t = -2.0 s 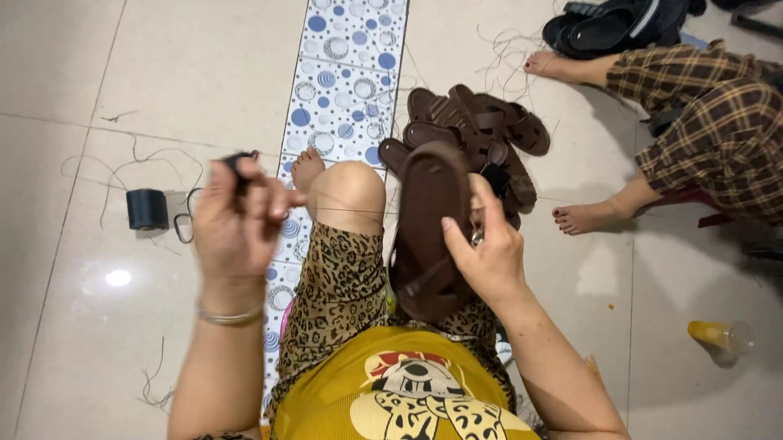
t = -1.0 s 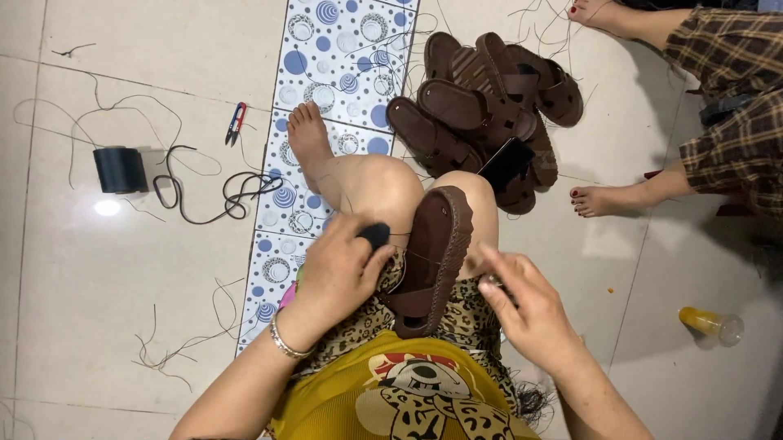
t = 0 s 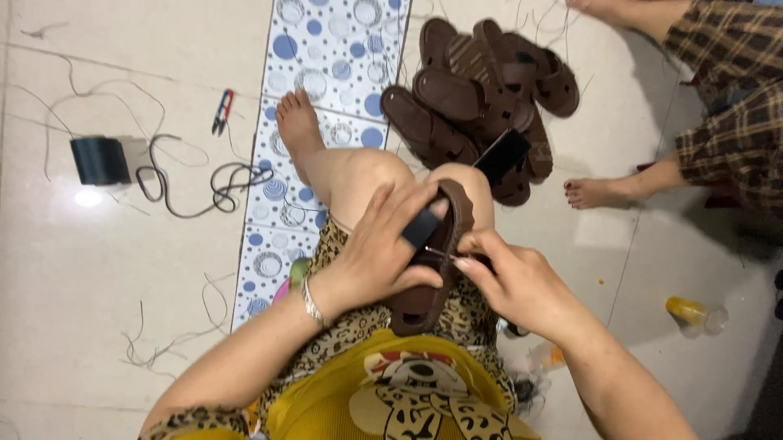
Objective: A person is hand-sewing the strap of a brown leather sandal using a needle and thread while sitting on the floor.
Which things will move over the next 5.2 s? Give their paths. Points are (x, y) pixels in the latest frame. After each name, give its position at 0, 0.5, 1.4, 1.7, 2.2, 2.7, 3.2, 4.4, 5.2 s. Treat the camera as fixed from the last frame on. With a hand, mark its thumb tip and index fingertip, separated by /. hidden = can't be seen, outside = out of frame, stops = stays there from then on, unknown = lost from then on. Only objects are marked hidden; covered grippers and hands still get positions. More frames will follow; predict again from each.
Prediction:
wooden-handled sewing awl: (480, 263) (489, 286) (486, 288) (489, 283) (489, 283) (474, 262) (471, 276) (565, 303) (497, 311)
black stitching thread: (330, 218) (368, 234) (365, 228) (364, 231) (368, 238) (359, 236) (350, 233) (496, 281) (478, 270)
left hand: (439, 291)/(447, 199) (435, 287)/(409, 290) (440, 291)/(413, 289) (455, 300)/(419, 291) (429, 303)/(433, 296) (87, 157)/(74, 158) (423, 289)/(428, 283) (423, 255)/(426, 245) (409, 251)/(418, 266)
right hand: (466, 266)/(466, 247) (462, 272)/(454, 277) (462, 309)/(456, 312) (416, 362)/(410, 363) (411, 398)/(401, 372) (472, 270)/(474, 259) (469, 273)/(477, 257) (541, 316)/(527, 266) (488, 287)/(466, 276)

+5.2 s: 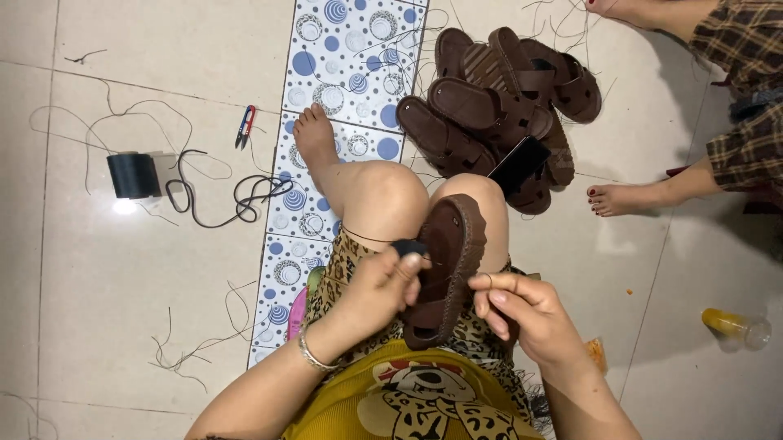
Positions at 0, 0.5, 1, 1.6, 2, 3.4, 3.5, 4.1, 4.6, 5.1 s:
wooden-handled sewing awl: (504, 318) (587, 274) (544, 293) (718, 373) hidden (523, 301) (510, 290) (479, 277) (488, 286) (545, 296)
black stitching thread: (483, 279) (519, 264) (490, 238) (381, 236) (563, 291) (370, 264) (369, 265) (347, 243) (353, 247) (482, 283)
left hand: (415, 259)/(425, 273) (411, 271)/(418, 287) (350, 191)/(390, 203) (353, 213)/(345, 205) (412, 283)/(392, 291) (202, 208)/(189, 220) (272, 215)/(243, 195) (459, 298)/(454, 207) (441, 300)/(453, 290) (430, 273)/(415, 277)
right hand: (495, 294)/(473, 284) (567, 257)/(579, 252) (511, 289)/(515, 251) (757, 397)/(775, 388) (732, 308)/(759, 297) (521, 301)/(503, 273) (504, 302)/(482, 277) (489, 283)/(483, 261) (479, 284)/(489, 260) (524, 308)/(512, 281)

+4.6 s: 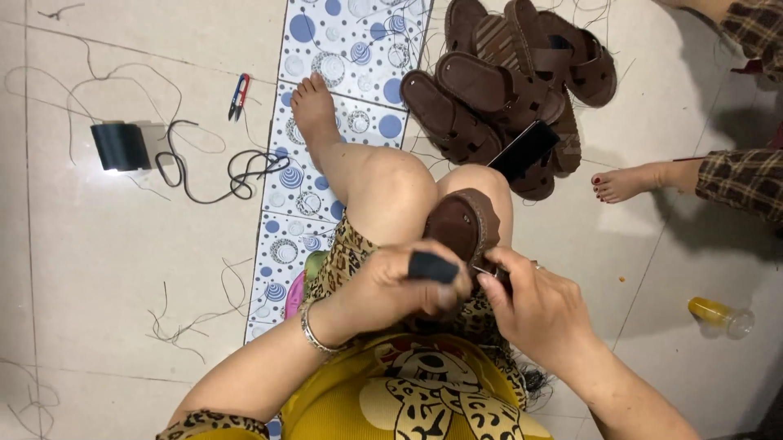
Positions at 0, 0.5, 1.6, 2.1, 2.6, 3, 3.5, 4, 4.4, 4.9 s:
wooden-handled sewing awl: (497, 275) (556, 287) (518, 290) (519, 266) (570, 277) (518, 277) (484, 259) (488, 274) (489, 274) (487, 282)
black stitching thread: (355, 235) (491, 273) (483, 283) (366, 212) (373, 239) (446, 257) (446, 257) (349, 230) (353, 204) (358, 238)
left hand: (450, 295)/(463, 286) (437, 262)/(421, 265) (381, 204)/(422, 206) (236, 99)/(266, 137) (232, 175)/(246, 182) (434, 248)/(427, 181) (464, 284)/(464, 194) (436, 300)/(456, 278) (440, 271)/(428, 260) (439, 274)/(436, 280)
right hand: (487, 273)/(501, 249) (533, 299)/(523, 271) (508, 289)/(514, 255) (516, 253)/(509, 280) (549, 288)/(545, 243) (513, 287)/(490, 258) (491, 266)/(494, 248) (486, 272)/(490, 235) (479, 272)/(487, 237) (481, 277)/(485, 245)

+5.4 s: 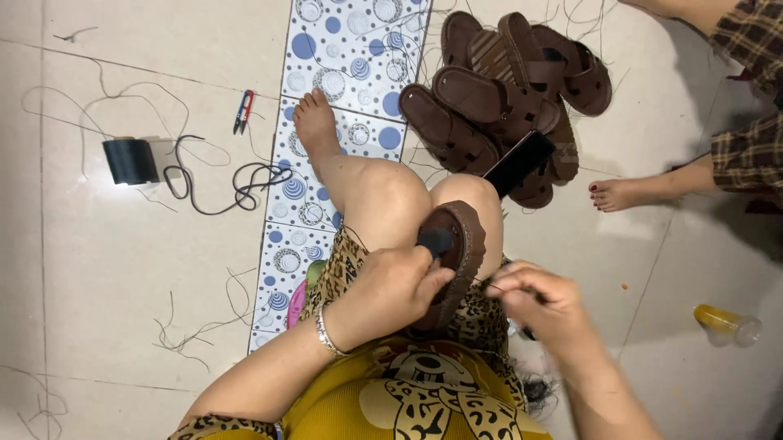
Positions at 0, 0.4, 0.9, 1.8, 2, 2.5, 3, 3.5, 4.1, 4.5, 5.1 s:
wooden-handled sewing awl: (533, 297) (505, 312) (715, 276) (564, 280) (522, 280) (512, 274) (495, 273) (484, 287) (468, 306) (726, 269) (511, 257)
black stitching thread: (482, 282) (409, 281) (551, 270) (382, 191) (372, 242) (347, 233) (355, 236) (359, 245) (358, 237) (570, 256) (389, 223)
left hand: (442, 272)/(425, 278) (421, 253)/(422, 241) (391, 287)/(388, 298) (440, 273)/(430, 263) (209, 172)/(219, 187) (447, 282)/(449, 211) (436, 302)/(425, 301) (442, 266)/(429, 271) (429, 276)/(447, 260) (384, 275)/(382, 292) (325, 135)/(353, 162)
right hand: (512, 297)/(500, 296) (477, 311)/(460, 294) (698, 242)/(724, 221) (527, 286)/(524, 251) (520, 288)/(502, 249) (526, 294)/(484, 254) (486, 277)/(494, 246) (563, 311)/(542, 269) (450, 299)/(442, 284) (719, 219)/(752, 209) (517, 234)/(505, 270)

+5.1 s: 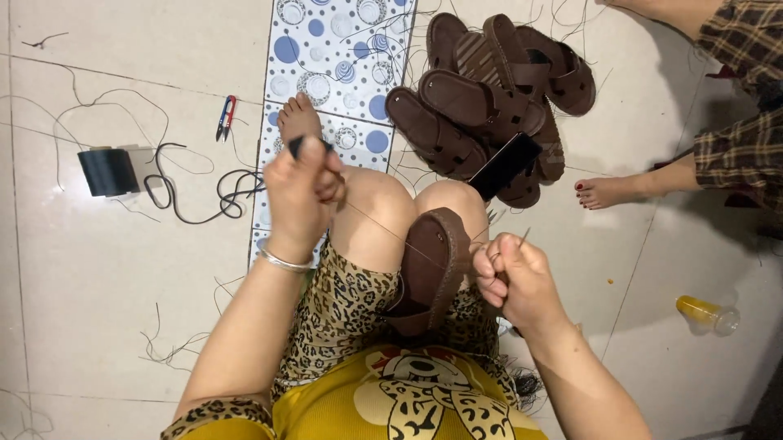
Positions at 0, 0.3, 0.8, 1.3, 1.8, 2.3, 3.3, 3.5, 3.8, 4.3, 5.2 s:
brown leather sandal: (432, 274) (432, 274) (432, 274) (439, 267) (448, 267) (440, 273) (429, 280) (429, 280) (429, 280) (429, 280) (444, 260)
wooden-handled sewing awl: (509, 263) (572, 270) (512, 278) (468, 263) (489, 276) (522, 304) (517, 310) (515, 312) (548, 299) (513, 273) (498, 274)
black stitching thread: (385, 230) (349, 206) (421, 261) (339, 241) (362, 243) (474, 283) (364, 220) (353, 216) (365, 210) (379, 243) (371, 248)
left hand: (319, 142)/(347, 168) (434, 286)/(424, 273) (372, 228)/(348, 169) (452, 285)/(427, 240) (442, 280)/(439, 276) (422, 257)/(405, 275) (234, 107)/(271, 120) (222, 105)/(248, 132) (451, 277)/(434, 257) (307, 192)/(288, 174) (449, 321)/(436, 316)
right hand: (514, 239)/(502, 275) (543, 274)/(535, 232) (498, 290)/(474, 265) (470, 270)/(466, 251) (494, 284)/(489, 257) (493, 309)/(493, 323) (480, 312)/(473, 308) (515, 253)/(502, 295) (510, 281)/(503, 283) (507, 290)/(478, 262) (486, 279)/(481, 241)

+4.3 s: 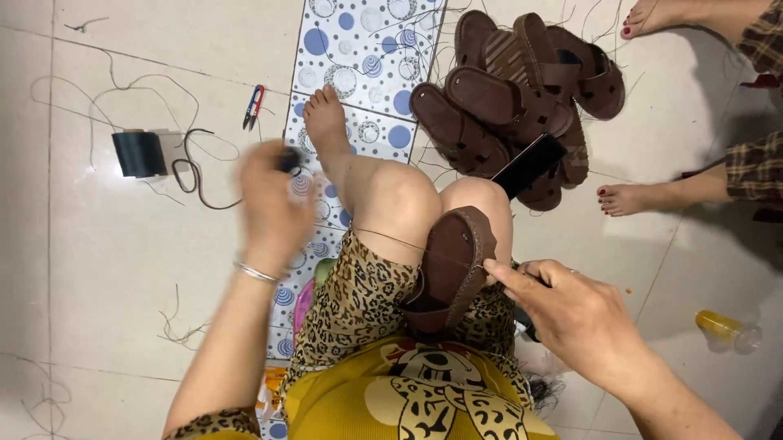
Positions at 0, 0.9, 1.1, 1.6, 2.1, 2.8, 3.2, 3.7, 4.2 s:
wooden-handled sewing awl: (529, 279) (512, 279) (502, 282) (543, 296) (538, 303) (530, 314) (552, 300) (524, 271) (486, 266)
black stitching thread: (391, 240) (386, 245) (359, 240) (494, 281) (525, 251) (385, 224) (365, 210) (387, 234) (362, 238)
left hand: (323, 185)/(305, 166) (462, 323)/(449, 318) (450, 281)/(452, 280) (457, 269)/(455, 249) (433, 276)/(432, 273) (253, 82)/(281, 108) (380, 177)/(408, 222) (305, 175)/(282, 162) (473, 292)/(468, 228)
right hand: (521, 295)/(493, 265) (499, 283)/(497, 244) (492, 287)/(494, 255) (529, 301)/(518, 288) (568, 245)/(571, 247) (511, 296)/(503, 317) (538, 278)/(531, 292) (529, 302)/(494, 266) (502, 273)/(505, 259)

